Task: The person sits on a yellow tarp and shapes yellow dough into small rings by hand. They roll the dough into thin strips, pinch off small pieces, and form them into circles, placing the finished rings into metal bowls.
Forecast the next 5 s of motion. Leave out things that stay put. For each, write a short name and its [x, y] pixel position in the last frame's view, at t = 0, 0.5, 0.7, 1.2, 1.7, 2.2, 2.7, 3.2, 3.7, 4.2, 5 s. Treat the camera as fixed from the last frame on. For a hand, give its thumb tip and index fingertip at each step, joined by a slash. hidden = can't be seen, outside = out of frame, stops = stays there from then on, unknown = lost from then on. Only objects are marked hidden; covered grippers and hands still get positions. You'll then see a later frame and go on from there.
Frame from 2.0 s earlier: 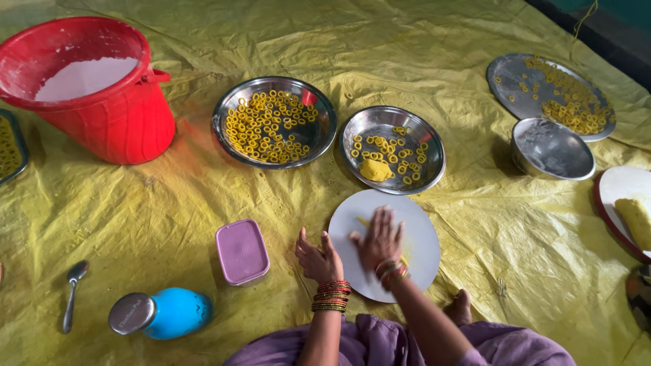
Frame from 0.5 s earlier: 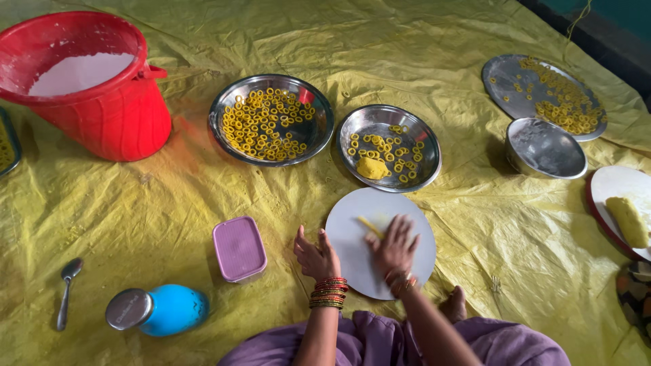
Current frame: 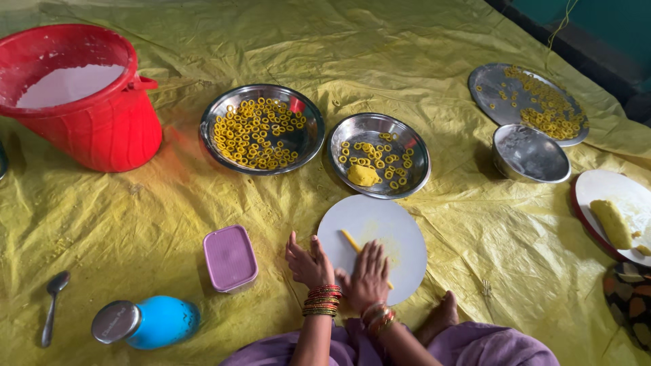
long yellow dough strip: [366, 258] [385, 237] [367, 260] [383, 243] [376, 257] [360, 270] [376, 244] [374, 249] [363, 265] [370, 254] [361, 264]
right hand: [340, 270]/[370, 245] [379, 229]/[413, 217] [349, 264]/[378, 246] [383, 237]/[418, 228] [369, 258]/[402, 244] [343, 296]/[371, 267] [378, 225]/[406, 217] [348, 236]/[376, 216] [327, 276]/[347, 241] [334, 248]/[359, 222] [322, 277]/[332, 241]

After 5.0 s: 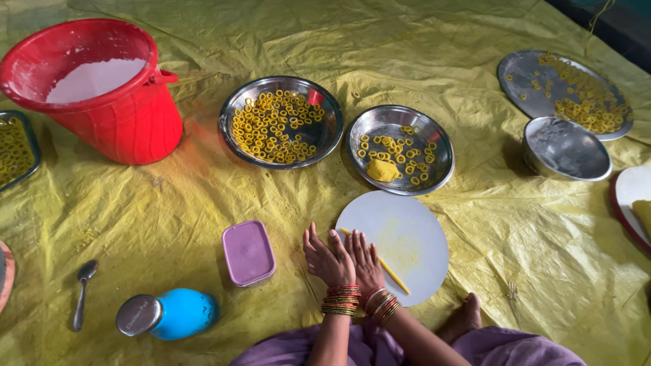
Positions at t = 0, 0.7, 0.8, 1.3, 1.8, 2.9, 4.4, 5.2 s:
long yellow dough strip: [379, 260] [378, 266] [378, 266] [387, 243] [399, 235] [395, 255] [400, 262] [397, 266]
left hand: [333, 231]/[311, 224] [334, 231]/[312, 224] [333, 232]/[310, 225] [335, 232]/[311, 225] [333, 233]/[311, 226] [376, 250]/[380, 244] [363, 237]/[350, 224] [359, 238]/[347, 224]
right hand: [339, 272]/[351, 237] [342, 278]/[359, 244] [340, 284]/[357, 248] [371, 241]/[407, 223] [397, 230]/[433, 219] [407, 257]/[401, 258] [388, 275]/[405, 241] [378, 288]/[401, 257]

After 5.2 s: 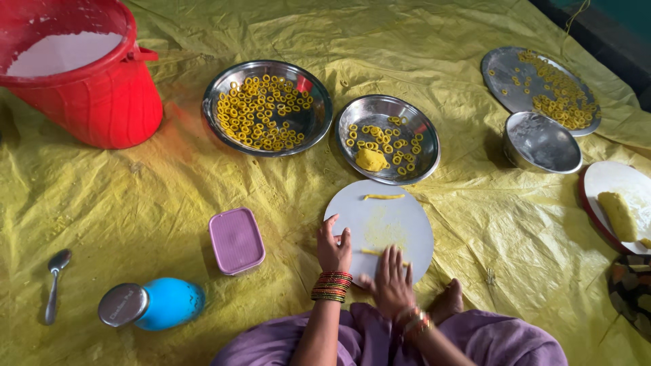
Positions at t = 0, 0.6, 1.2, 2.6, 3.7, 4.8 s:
long yellow dough strip: [384, 256] [385, 262] [386, 249] [383, 243] [378, 235] [371, 242]
left hand: [347, 229]/[336, 214] [348, 229]/[336, 215] [345, 228]/[332, 214] [346, 228]/[335, 215] [328, 223]/[311, 212] [323, 221]/[302, 214]
right hand: [364, 278]/[387, 248] [360, 286]/[388, 257] [366, 260]/[395, 235] [364, 252]/[394, 227] [347, 230]/[376, 207] [329, 252]/[343, 220]

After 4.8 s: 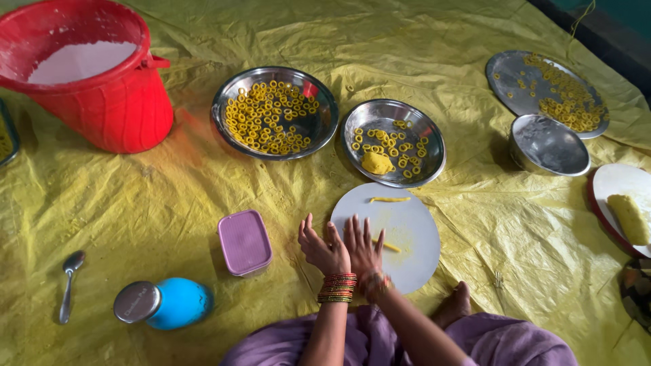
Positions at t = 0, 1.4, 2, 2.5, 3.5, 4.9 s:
long yellow dough strip: [376, 242] [382, 232] [386, 231] [380, 243] [389, 241] [388, 254]
right hand: [334, 253]/[348, 220] [354, 227]/[384, 203] [371, 221]/[398, 202] [367, 255]/[393, 230] [381, 246]/[411, 225] [374, 278]/[407, 253]

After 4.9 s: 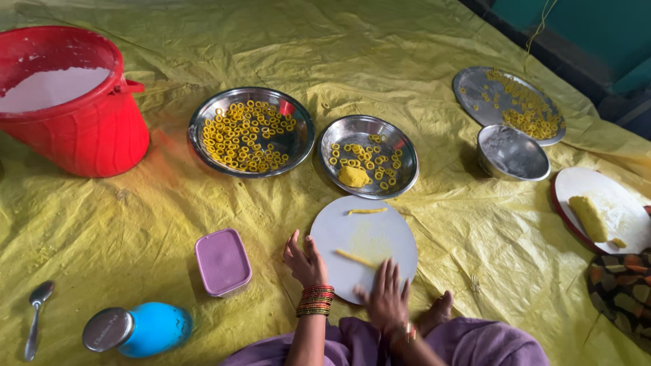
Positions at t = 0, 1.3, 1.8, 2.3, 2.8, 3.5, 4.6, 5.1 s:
long yellow dough strip: [364, 261] [384, 267] [384, 278] [384, 278] [384, 278] [384, 278] [370, 239] [369, 241]
left hand: [310, 237]/[296, 232] [382, 327]/[371, 317] [387, 336]/[374, 316] [394, 339]/[380, 320] [393, 336]/[378, 319] [366, 306]/[354, 289] [314, 261]/[307, 250] [312, 260]/[305, 250]
right hand: [356, 286]/[387, 260] [357, 289]/[369, 260] [370, 305]/[365, 274] [366, 317]/[365, 280] [371, 315]/[370, 283] [373, 317]/[379, 292] [351, 237]/[379, 217] [348, 243]/[377, 221]

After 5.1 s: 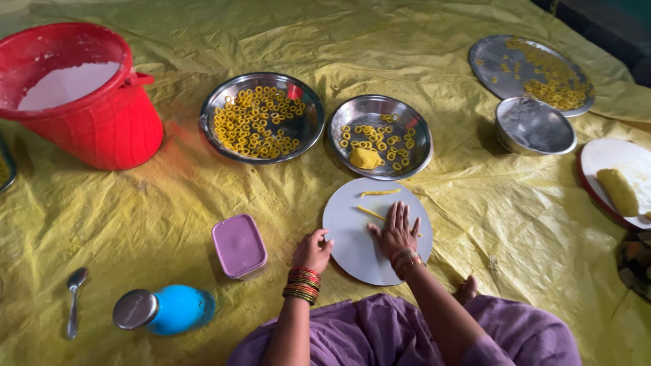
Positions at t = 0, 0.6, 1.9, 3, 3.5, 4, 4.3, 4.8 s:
long yellow dough strip: [388, 221] [381, 232] [382, 232] [378, 224] [376, 229] [372, 247] [378, 246] [374, 251]
left hand: [332, 241]/[325, 231] [330, 237]/[325, 229] [321, 233]/[317, 227] stops
right hand: [367, 224]/[395, 203] [342, 262]/[362, 229] [328, 242]/[350, 213] [340, 225]/[367, 200] [337, 236]/[363, 210] [337, 275]/[358, 245] [327, 251]/[344, 220] [319, 270]/[338, 234]

